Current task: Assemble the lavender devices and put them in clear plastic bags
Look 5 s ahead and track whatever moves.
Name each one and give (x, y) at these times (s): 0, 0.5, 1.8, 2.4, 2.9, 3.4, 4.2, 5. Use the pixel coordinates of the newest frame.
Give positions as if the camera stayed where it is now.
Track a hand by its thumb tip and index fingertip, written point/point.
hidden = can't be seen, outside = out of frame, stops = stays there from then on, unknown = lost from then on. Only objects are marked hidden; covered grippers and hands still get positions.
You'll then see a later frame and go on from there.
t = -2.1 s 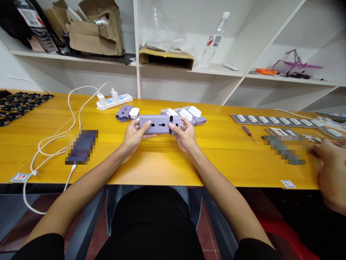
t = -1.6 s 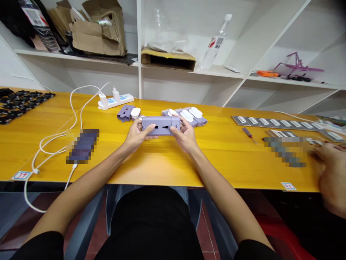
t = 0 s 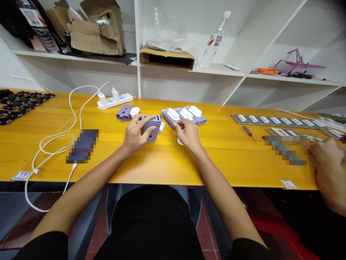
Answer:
white cylindrical roller: (162, 126) (162, 126) hidden (159, 134) (158, 138) (160, 132) (172, 118) (169, 121)
left hand: (154, 127)/(155, 117) (152, 127)/(154, 118) (151, 126)/(156, 118) (150, 125)/(154, 123) (151, 126)/(152, 125) (156, 131)/(150, 126) (160, 137)/(162, 121) (152, 123)/(150, 116)
right hand: (173, 123)/(174, 127) (158, 136)/(152, 129) (160, 134)/(157, 126) (160, 137)/(157, 127) (165, 136)/(162, 130) (161, 135)/(160, 132) (171, 123)/(172, 119) (167, 125)/(168, 121)

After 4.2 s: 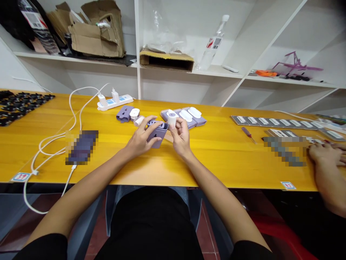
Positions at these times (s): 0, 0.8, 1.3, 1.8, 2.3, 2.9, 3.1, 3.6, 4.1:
lavender device body: (156, 135) (153, 137) (151, 138) (152, 138) (154, 136) (158, 135) (160, 136) (163, 138) (162, 140)
white cylindrical roller: (171, 119) (168, 123) (165, 125) (167, 124) (173, 121) (174, 121) (177, 119) (168, 122) (165, 126)
left hand: (160, 138)/(162, 122) (152, 125)/(150, 118) (153, 127)/(150, 121) (154, 130)/(151, 127) (157, 134)/(156, 128) (157, 135)/(162, 127) (159, 137)/(164, 128) (162, 139)/(167, 129) (162, 140)/(160, 128)
right hand: (171, 125)/(172, 120) (167, 127)/(168, 122) (164, 129)/(165, 125) (165, 129)/(167, 124) (172, 125)/(175, 121) (172, 125)/(173, 118) (175, 125)/(176, 117) (166, 125)/(169, 124) (163, 129)/(157, 121)

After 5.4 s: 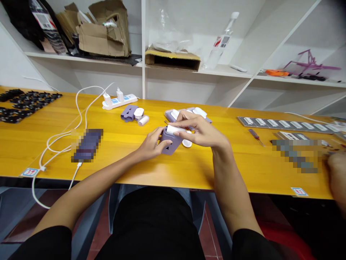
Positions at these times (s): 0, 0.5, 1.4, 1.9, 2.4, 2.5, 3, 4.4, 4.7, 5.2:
lavender device body: (170, 142) (170, 141) (161, 137) (162, 136) (161, 133) (160, 132) (158, 130) (162, 125) (160, 124) (154, 120)
white cylindrical roller: (174, 131) (172, 131) (167, 124) (167, 125) (164, 124) (163, 123) (161, 122) (170, 112) (164, 108) (154, 101)
left hand: (171, 141)/(171, 132) (171, 141)/(171, 130) (162, 134)/(164, 119) (163, 134)/(163, 114) (170, 144)/(155, 112) (168, 142)/(154, 113) (164, 139)/(154, 113) (166, 140)/(155, 116) (165, 135)/(159, 127) (160, 128)/(156, 125)
right hand: (175, 134)/(165, 128) (174, 132)/(164, 125) (171, 135)/(166, 120) (170, 135)/(167, 121) (166, 135)/(164, 124) (166, 134)/(165, 125) (164, 132)/(162, 118) (167, 122)/(169, 108) (174, 116)/(170, 111) (169, 138)/(169, 135)

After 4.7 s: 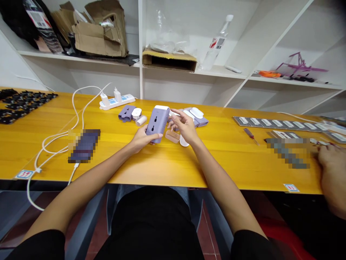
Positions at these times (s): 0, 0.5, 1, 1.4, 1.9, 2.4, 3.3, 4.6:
lavender device body: (157, 124) (151, 120) (159, 126) (161, 127) (160, 127) (159, 127) (159, 126) (141, 115)
white cylindrical roller: (161, 108) (152, 101) (166, 110) (170, 114) (170, 114) (168, 116) (167, 114) (140, 98)
clear plastic cap: (172, 136) (169, 137) (180, 108) (174, 109) (171, 113) (169, 115) (167, 113) (140, 98)
left hand: (163, 135)/(157, 127) (157, 128)/(154, 125) (164, 140)/(157, 127) (163, 142)/(157, 125) (162, 142)/(157, 124) (160, 142)/(159, 124) (158, 139)/(155, 122) (149, 121)/(141, 117)
right hand: (171, 116)/(168, 111) (167, 138)/(167, 135) (187, 106)/(186, 112) (178, 111)/(180, 115) (174, 114)/(172, 110) (171, 118)/(167, 111) unknown

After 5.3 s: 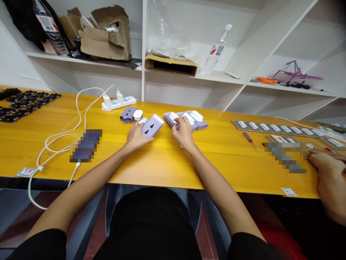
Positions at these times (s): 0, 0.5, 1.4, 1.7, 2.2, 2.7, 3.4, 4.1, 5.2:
lavender device body: (152, 126) (156, 134) (153, 135) (153, 135) (153, 135) (155, 136) (158, 146) stops
white cylindrical roller: (158, 119) (165, 130) (165, 130) (165, 130) (165, 130) (164, 130) hidden hidden hidden
clear plastic cap: (158, 118) (165, 129) (165, 129) (165, 129) (165, 129) (165, 129) hidden hidden hidden
white oval brush attachment: (182, 145) (182, 145) (182, 145) (182, 145) (182, 145) (184, 139) (168, 137) (162, 134) (170, 129)
left hand: (153, 138)/(148, 124) (156, 142)/(152, 133) (139, 122)/(141, 115) (139, 121)/(141, 117) (141, 119)/(142, 121) (154, 134)/(153, 129) (160, 146)/(160, 126) (160, 136)/(162, 126) (158, 147)/(163, 130)
right hand: (175, 126)/(172, 121) (181, 116)/(181, 114) (174, 124)/(172, 124) (191, 118)/(189, 117) (174, 134)/(184, 132) (180, 140)/(183, 132) (168, 134)/(167, 131) (167, 131)/(165, 127) (168, 122)/(168, 123)

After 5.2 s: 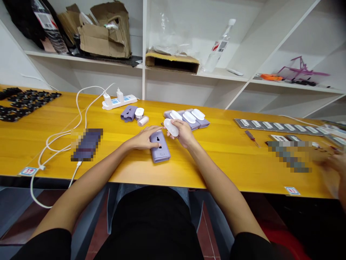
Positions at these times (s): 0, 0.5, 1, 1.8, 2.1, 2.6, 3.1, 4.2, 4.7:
lavender device body: (159, 146) (156, 143) (157, 134) (152, 146) (153, 147) (154, 142) (152, 139) hidden (150, 137)
white oval brush attachment: (171, 128) (171, 128) (166, 127) (163, 128) (164, 127) (166, 124) (171, 126) (158, 134) (159, 134)
left hand: (159, 145)/(164, 129) (156, 142)/(158, 128) (158, 133)/(155, 115) (160, 128)/(160, 125) (160, 127)/(161, 129) (161, 124)/(165, 127) (154, 119)/(159, 130) unknown
right hand: (169, 120)/(169, 122) (168, 120)/(168, 123) (162, 125)/(163, 122) (160, 130)/(164, 118) (161, 129)/(166, 116) (163, 127)/(169, 112) (173, 119)/(173, 111) (154, 128)/(153, 128) (156, 129)/(154, 129)

